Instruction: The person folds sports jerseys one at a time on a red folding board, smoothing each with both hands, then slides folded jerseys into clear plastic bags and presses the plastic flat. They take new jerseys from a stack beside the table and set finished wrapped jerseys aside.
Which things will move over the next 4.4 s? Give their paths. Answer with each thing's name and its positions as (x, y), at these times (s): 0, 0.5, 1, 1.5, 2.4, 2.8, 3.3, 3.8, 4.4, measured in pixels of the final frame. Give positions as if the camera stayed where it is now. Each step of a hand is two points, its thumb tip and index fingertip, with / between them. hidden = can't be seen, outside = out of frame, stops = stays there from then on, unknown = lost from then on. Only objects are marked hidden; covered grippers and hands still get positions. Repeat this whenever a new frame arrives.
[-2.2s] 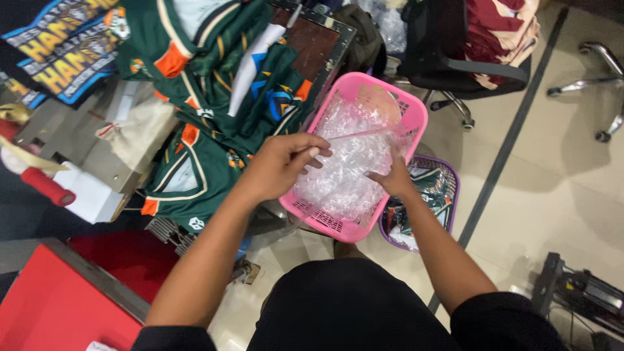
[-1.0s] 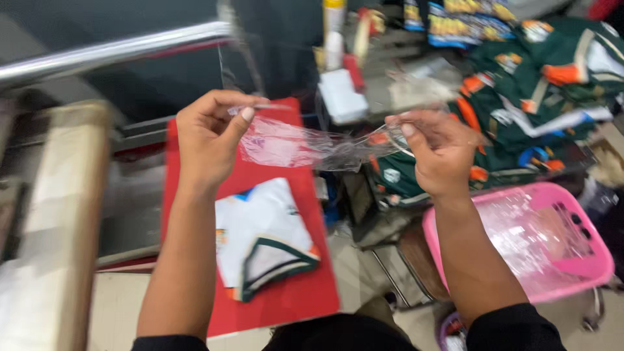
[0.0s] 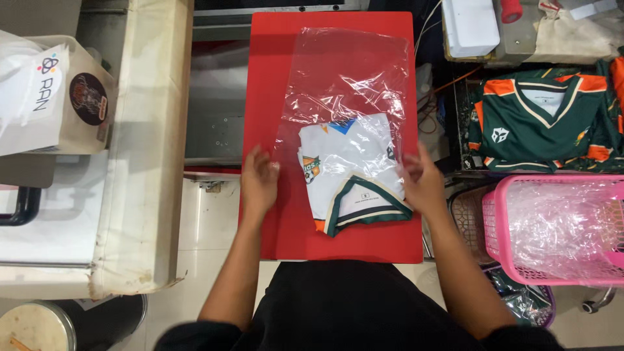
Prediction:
clear plastic bag: (346, 107) (346, 97) (346, 97) (346, 97) (341, 109) (339, 122) (337, 123) (337, 117) (340, 118)
white jersey with green collar: (353, 174) (359, 190) (367, 189) (385, 195) (376, 246) (378, 253) (382, 260) (362, 218) (363, 215)
left hand: (277, 162)/(260, 142) (339, 222)/(336, 217) (375, 238)/(368, 239) (301, 157)/(306, 152) (315, 167)/(317, 166) (319, 195)/(314, 190) (324, 188)/(320, 181) (319, 179)/(325, 175) (325, 164)/(339, 142)
right hand: (398, 171)/(419, 142) (392, 205)/(401, 189) (361, 252)/(358, 202) (400, 226)/(394, 198) (419, 274)/(394, 244) (420, 282)/(393, 250) (426, 288)/(399, 258) (401, 245)/(383, 223) (399, 245)/(381, 220)

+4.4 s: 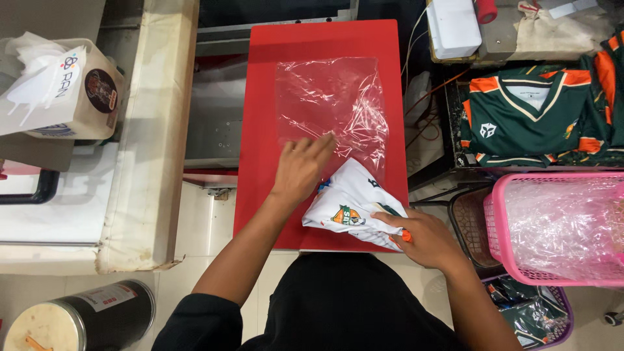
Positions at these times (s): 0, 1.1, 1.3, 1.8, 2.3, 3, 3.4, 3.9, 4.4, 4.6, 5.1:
clear plastic bag: (331, 117) (345, 140) (337, 138) (337, 141) (340, 155) (335, 169) (335, 169) (337, 168) (336, 169) (335, 170) (335, 155)
white jersey with green collar: (353, 207) (342, 133) (328, 119) (332, 130) (334, 133) (332, 147) stops
left hand: (317, 160)/(331, 138) (364, 220)/(389, 191) (357, 218)/(377, 187) (348, 226)/(366, 200) (315, 209)/(316, 224) (282, 182)/(269, 167) (330, 150)/(322, 119) (290, 235)/(301, 219) (301, 257)/(305, 240) (294, 255)/(299, 246) (292, 217)/(293, 217)
right hand: (391, 237)/(372, 213) (352, 172)/(353, 143) (325, 161)/(335, 129) (335, 158)/(335, 126) (409, 203)/(411, 197) (399, 180)/(407, 158) (327, 140)/(325, 110) (410, 208)/(395, 195) (419, 231)/(405, 223) (418, 234)/(406, 225) (406, 206)/(403, 200)

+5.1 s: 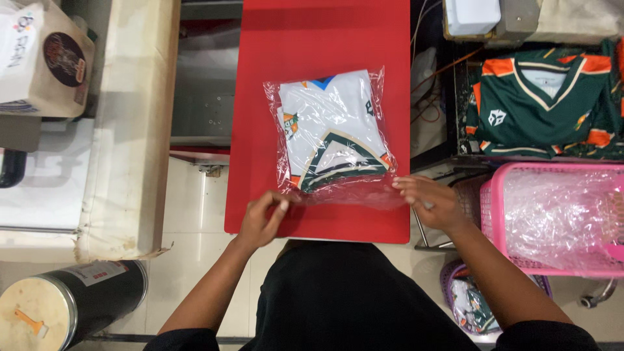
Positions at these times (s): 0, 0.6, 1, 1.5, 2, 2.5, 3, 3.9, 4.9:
clear plastic bag: (333, 138) (330, 131) (329, 126) (329, 126) (329, 126) (329, 131) (374, 170) (521, 344) (514, 301)
white jersey with green collar: (331, 131) (331, 131) (331, 131) (331, 131) (331, 131) (331, 132) (372, 171) (519, 344) (513, 301)
left hand: (287, 202)/(287, 202) (282, 137)/(277, 123) (327, 125)/(318, 95) (326, 125)/(318, 97) (326, 120)/(315, 91) (303, 147)/(277, 125) (351, 151)/(350, 145) (513, 330)/(532, 311) (468, 220)/(473, 212)
right hand: (405, 195)/(402, 188) (381, 123)/(388, 118) (331, 122)/(335, 88) (332, 122)/(337, 90) (332, 117)/(340, 85) (379, 123)/(393, 107) (404, 206)/(412, 193) outside (526, 231)/(524, 224)

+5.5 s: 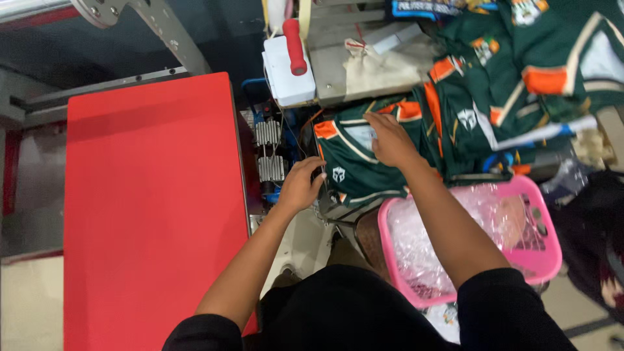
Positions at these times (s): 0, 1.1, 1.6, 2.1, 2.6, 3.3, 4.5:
green jersey with orange sleeves: (369, 156) (375, 154) (376, 152) (260, 212) (209, 243) (112, 249) (184, 248)
left hand: (324, 176)/(324, 163) (350, 155)/(337, 122) (321, 177)/(298, 161) (214, 247)/(223, 207) (177, 238)/(154, 218) (40, 271)/(100, 224) (111, 273)/(103, 247)
right hand: (371, 140)/(364, 112) (359, 143)/(359, 114) (383, 159)/(384, 140) (306, 191)/(307, 170) (277, 225)/(272, 219) (119, 250)/(116, 214) (170, 253)/(183, 232)

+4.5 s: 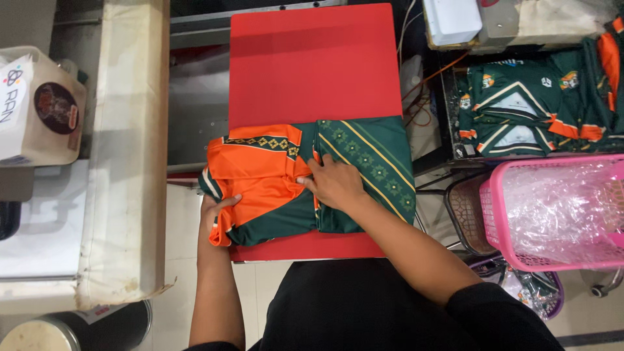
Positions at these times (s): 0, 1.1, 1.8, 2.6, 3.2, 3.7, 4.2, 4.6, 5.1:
green jersey with orange sleeves: (310, 180) (310, 180) (323, 165) (318, 154) (335, 220) (315, 166) stops
green shorts with orange stripe: hidden hidden (344, 161) (344, 161) (344, 161) (344, 161) (321, 178) (337, 178) (331, 176)
left hand: (241, 195)/(228, 172) (228, 189)/(193, 161) (241, 68)/(240, 61) (252, 132)/(251, 122) (255, 341)/(244, 339) (281, 309)/(279, 299) (241, 194)/(220, 194) (246, 197)/(242, 202) (260, 182)/(240, 183)
right hand: (303, 181)/(312, 164) (421, 177)/(421, 166) (424, 92)/(425, 89) (421, 177)/(418, 173) (444, 268)/(449, 257) (426, 253)/(427, 236) (406, 172)/(397, 173) (427, 175)/(421, 170) (408, 173)/(396, 173)

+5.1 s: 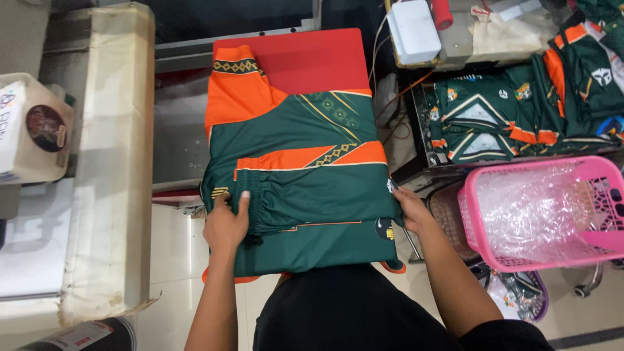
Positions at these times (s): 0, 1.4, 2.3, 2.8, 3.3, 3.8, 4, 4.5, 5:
green shorts with orange stripe: (314, 187) (311, 193) (317, 155) stops
left hand: (246, 196)/(226, 198) (199, 188)/(198, 192) (199, 224)/(229, 223) (247, 315)/(248, 307) (169, 163)/(209, 141) (222, 185)/(212, 176) (217, 178)/(208, 171) (207, 227)/(196, 212) (206, 222)/(204, 219)
right hand: (387, 181)/(376, 182) (398, 180)/(392, 179) (388, 208)/(375, 216) (428, 259)/(423, 250) (462, 159)/(438, 165) (433, 168)/(436, 171) (432, 164)/(434, 166) (329, 133)/(331, 124) (268, 138)/(266, 122)

